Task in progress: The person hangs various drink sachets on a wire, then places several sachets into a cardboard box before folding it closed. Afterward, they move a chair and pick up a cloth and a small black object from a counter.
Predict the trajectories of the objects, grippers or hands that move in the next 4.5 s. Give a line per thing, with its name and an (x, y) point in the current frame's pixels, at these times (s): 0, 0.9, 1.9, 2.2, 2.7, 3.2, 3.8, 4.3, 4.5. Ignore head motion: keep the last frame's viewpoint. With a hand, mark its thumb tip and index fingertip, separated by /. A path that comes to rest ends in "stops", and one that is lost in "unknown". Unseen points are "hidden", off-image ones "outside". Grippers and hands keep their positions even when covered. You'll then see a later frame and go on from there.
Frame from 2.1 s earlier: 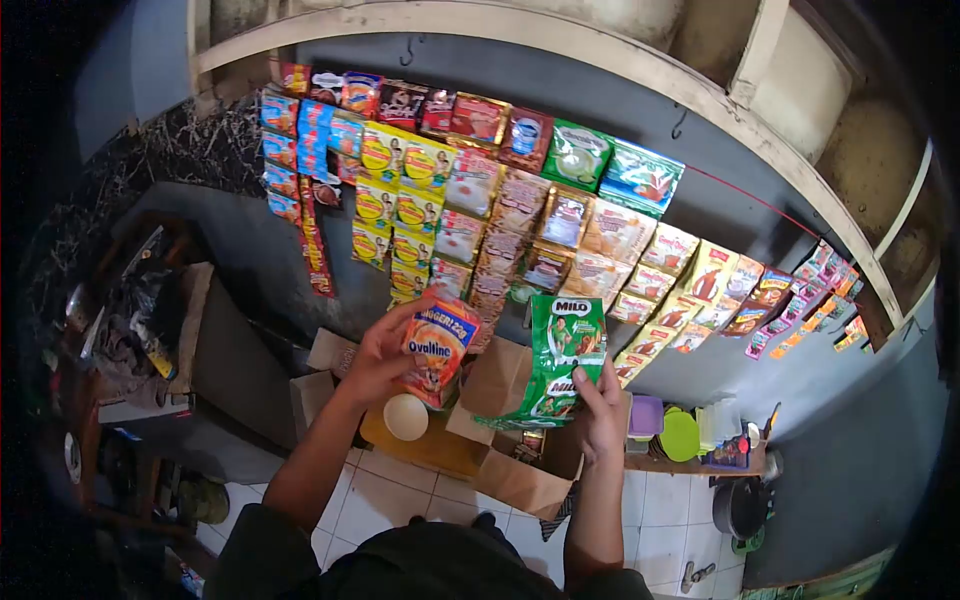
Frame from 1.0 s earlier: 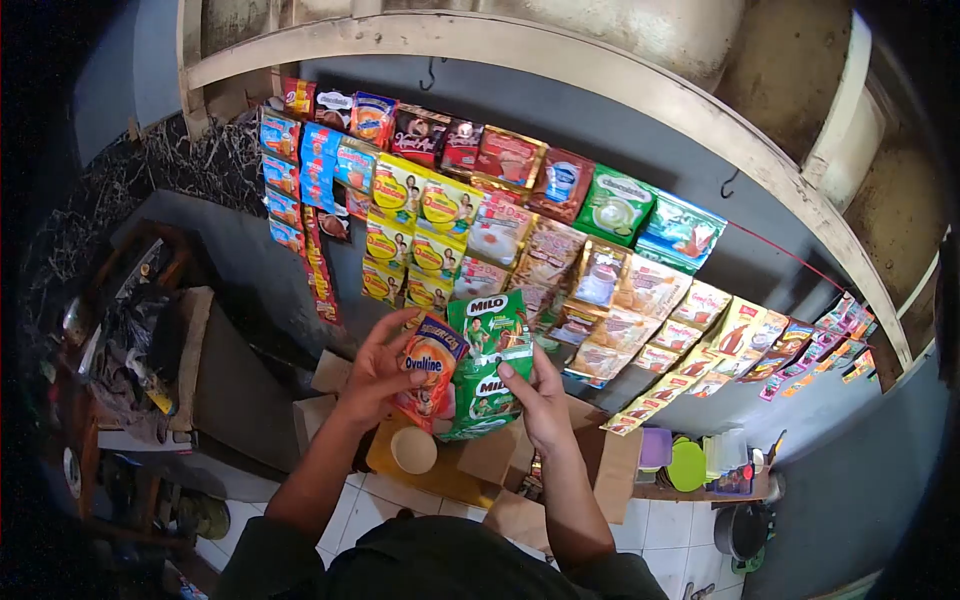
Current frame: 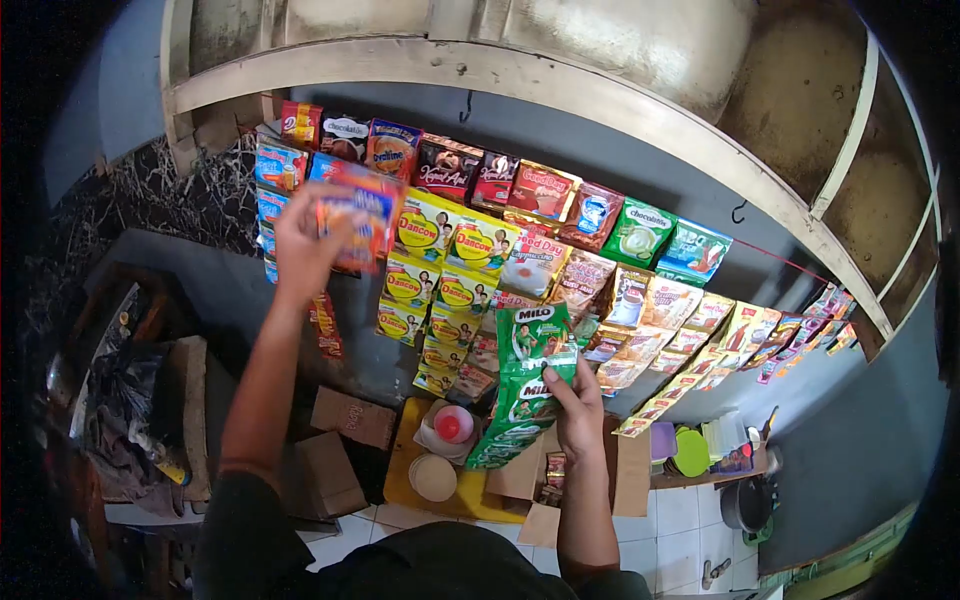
orange Ovaltine sachet: (358, 213) (387, 145) (399, 150) stops
green Milo sachet strip: (528, 382) (562, 390) (636, 380) (659, 375) (752, 359) (749, 313) (731, 331) (722, 322) (742, 311)
left hand: (359, 217)/(347, 197) (384, 138)/(389, 113) (413, 167)/(402, 125) (610, 305)/(613, 267) (759, 261)/(773, 249) (749, 320)/(738, 291) (748, 272)/(739, 266) (698, 369)/(693, 363) (735, 355)/(729, 348)
right hand: (547, 372)/(552, 341) (590, 367)/(597, 332) (669, 358)/(677, 323) (685, 365)/(692, 325) (769, 333)/(771, 305) (780, 254)/(771, 246) (763, 265)/(760, 255) (753, 258)/(756, 253) (753, 252)/(757, 247)

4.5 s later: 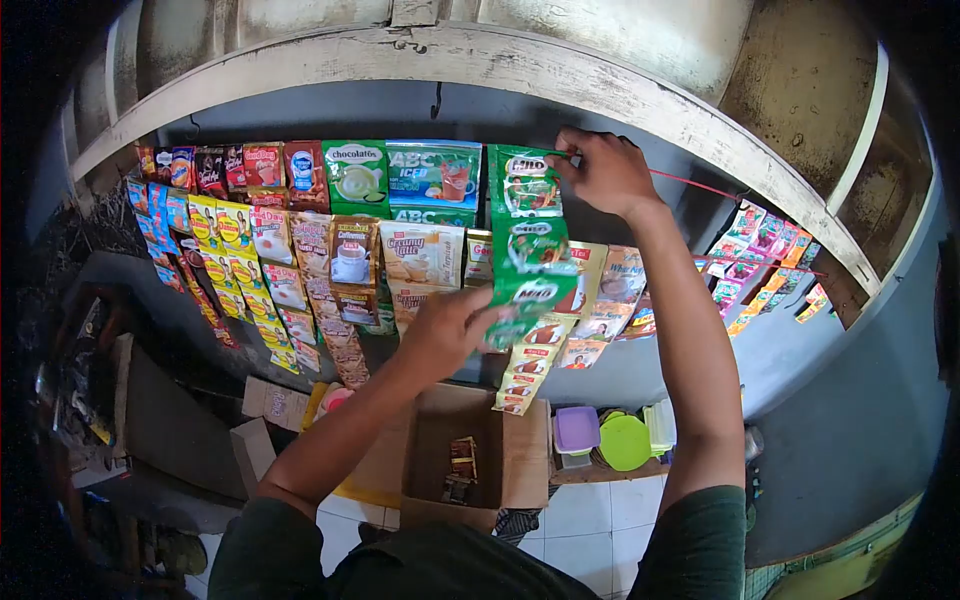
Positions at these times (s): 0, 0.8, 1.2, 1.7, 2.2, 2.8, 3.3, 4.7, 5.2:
green Milo sachet strip: (530, 247) (524, 190) stops
dark gold ABC coffee sachet strip: (456, 489) (456, 489) (456, 489) (456, 489) (456, 489) (456, 489) (444, 455) (404, 476) (379, 463)
red Good Day sachet strip: (463, 456) (463, 456) (463, 456) (463, 456) (463, 456) (463, 456) (463, 456) (453, 459) (446, 473)
left hand: (507, 316)/(506, 305) (483, 218)/(489, 213) (438, 193)/(439, 144) (398, 350)/(403, 318) (405, 509)/(407, 483) (416, 512)/(416, 483) (421, 464)/(410, 438) (402, 490)/(398, 462) (382, 476)/(372, 452)
right hand: (553, 160)/(568, 154) (556, 160)/(564, 152) (553, 174)/(549, 151) (518, 358)/(512, 326) (457, 469)/(462, 463) (459, 483)/(461, 478) (466, 455)/(457, 458) (456, 460)/(466, 458) (458, 460)/(458, 456)

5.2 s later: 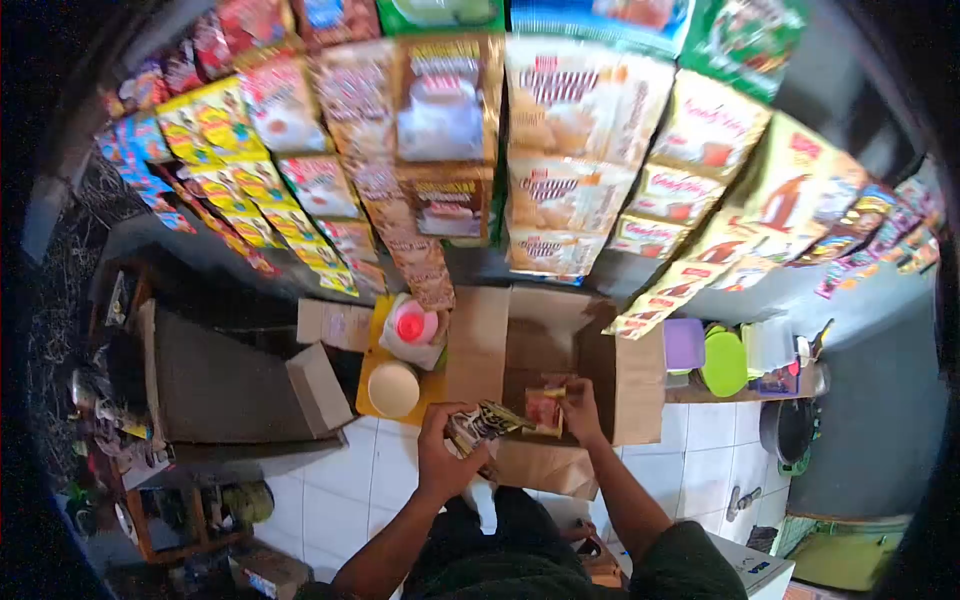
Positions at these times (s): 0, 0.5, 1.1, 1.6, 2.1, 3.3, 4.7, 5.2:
dark gold ABC coffee sachet strip: (482, 426) (457, 499) (421, 518) (502, 510) (699, 435) (689, 211) (850, 173) (850, 139)
red Good Day sachet strip: (547, 408) (497, 443) (387, 508) (411, 474) (449, 431) (266, 21) (301, 35) (285, 34)
left hand: (486, 444)/(471, 412) (452, 536)/(432, 503) (355, 497)/(379, 491) (368, 472)/(368, 477) (387, 474)/(382, 458) (213, 26)/(214, 13) (279, 27)/outside (240, 32)/outside
right hand: (563, 392)/(563, 387) (497, 467)/(475, 461) (418, 527)/(418, 512) (504, 532)/(503, 509) (696, 488)/(696, 450) (738, 226)/(713, 155) (900, 172)/(875, 141) unknown

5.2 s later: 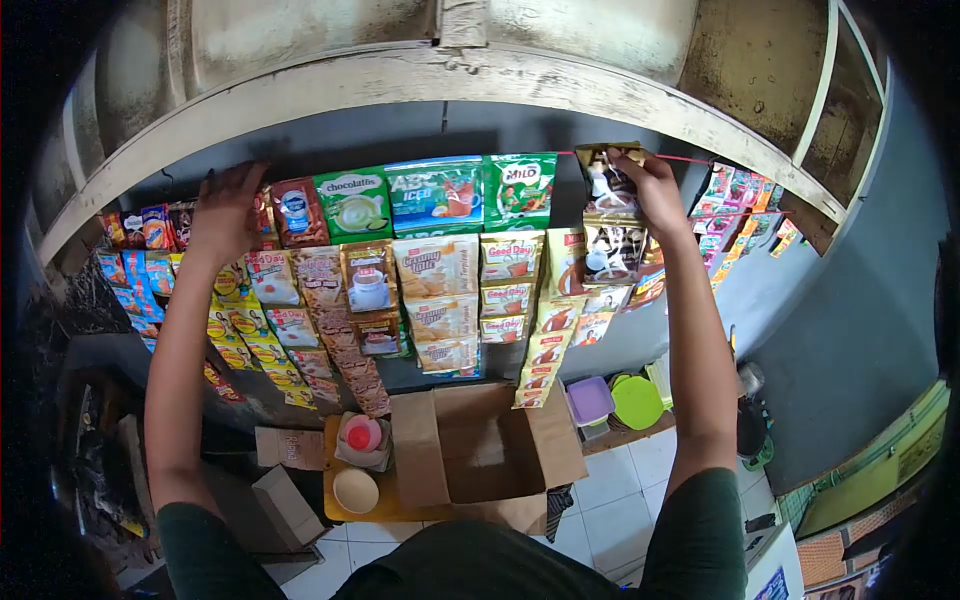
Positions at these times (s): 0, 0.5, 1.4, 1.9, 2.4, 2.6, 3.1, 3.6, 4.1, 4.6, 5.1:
dark gold ABC coffee sachet strip: (612, 214) (596, 221) (567, 190) (570, 188) (581, 184) (581, 184) (581, 184) (581, 184) (581, 184) (581, 184) hidden
large open cardboard box: (487, 450) (487, 450) (487, 450) (487, 450) (487, 450) (487, 450) (487, 450) (487, 450) (486, 485) (470, 529) outside
left hand: (247, 223)/(263, 162) (264, 221)/(269, 160) (269, 234)/(266, 176) (273, 240)/(273, 178) (311, 457)/(303, 435) (351, 497)/(344, 481) (416, 534)/(410, 520) (479, 547)/(467, 535) (489, 558)/(464, 557) (467, 575)/(421, 584) outside
right hand: (615, 155)/(607, 155) (605, 166)/(622, 134) (580, 159)/(569, 140) (584, 187)/(574, 145) (579, 426)/(583, 406) (523, 478)/(526, 460) (512, 487)/(529, 467) (533, 471)/(550, 446) (542, 503)/(543, 481) (536, 577)/(529, 560) outside

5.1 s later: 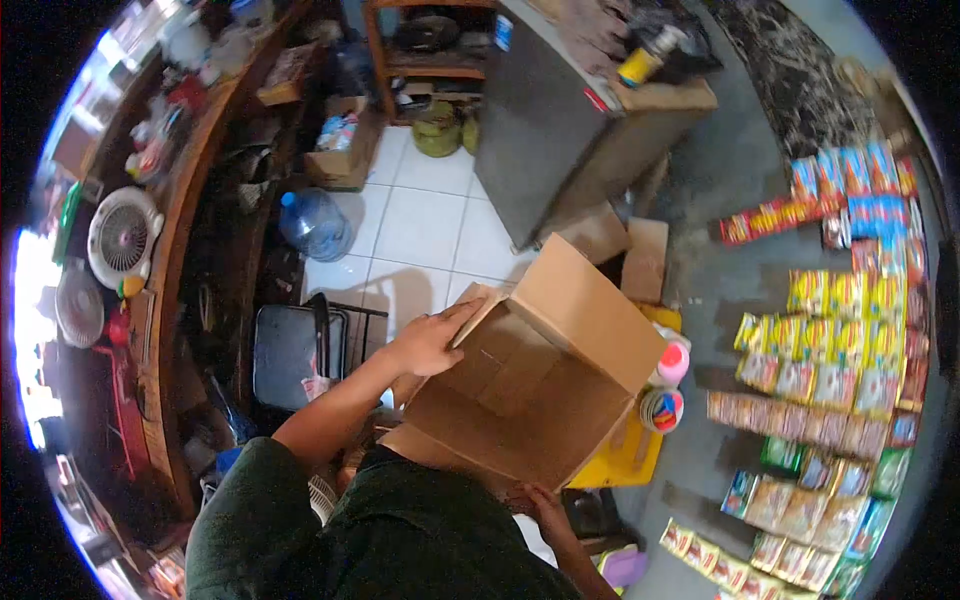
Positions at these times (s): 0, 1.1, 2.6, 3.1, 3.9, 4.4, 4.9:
large open cardboard box: (521, 379) (464, 240) (459, 274) (566, 286) (638, 264) (647, 251) (634, 242)
left hand: (455, 352)/(477, 296) (398, 237)/(388, 219) (398, 234)/(408, 222) (500, 222)/(508, 202) (598, 236)/(586, 207) (632, 207)/(640, 176) (612, 224)/(620, 202)
right hand: (527, 487)/(514, 489) (509, 293)/(511, 300) (519, 296)/(539, 293) (636, 322)/(651, 321) (717, 292)/(723, 291) (697, 293)/(703, 300) (665, 301)/(672, 307)

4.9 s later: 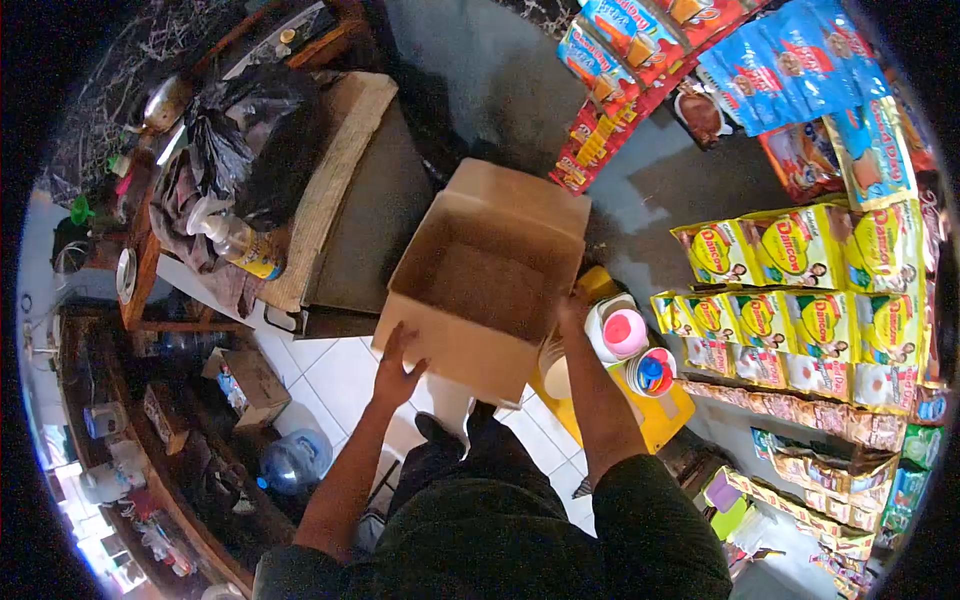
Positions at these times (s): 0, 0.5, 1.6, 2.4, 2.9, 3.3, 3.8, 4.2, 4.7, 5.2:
large open cardboard box: (485, 277) (485, 260) outside outside outside outside outside outside hidden hidden
black folding chair: (374, 553) (374, 553) (374, 553) (376, 559) (351, 537) (337, 500) (329, 519) (324, 510) (310, 491) (295, 557)
pink striped cloth: hidden hidden (399, 592) (399, 592) (351, 545) (323, 489) (305, 509) (294, 494) (266, 470) (261, 533)
left hand: (428, 362)/(415, 332) (429, 404)/(420, 379) (341, 549)/(328, 545) (406, 594)/outside (380, 543)/(375, 550) (353, 534)/(345, 537) (378, 577)/(371, 576) (379, 577)/(374, 571) (355, 590)/(352, 587) outside
right hand: (566, 292)/(577, 286) (554, 268)/(581, 270) (332, 494)/(323, 480) (369, 567)/(377, 558) (314, 521)/(322, 509) (275, 474)/(281, 465) (317, 503)/(313, 471) (313, 479)/(304, 462) (286, 452)/(266, 429) (316, 564)/(294, 560)

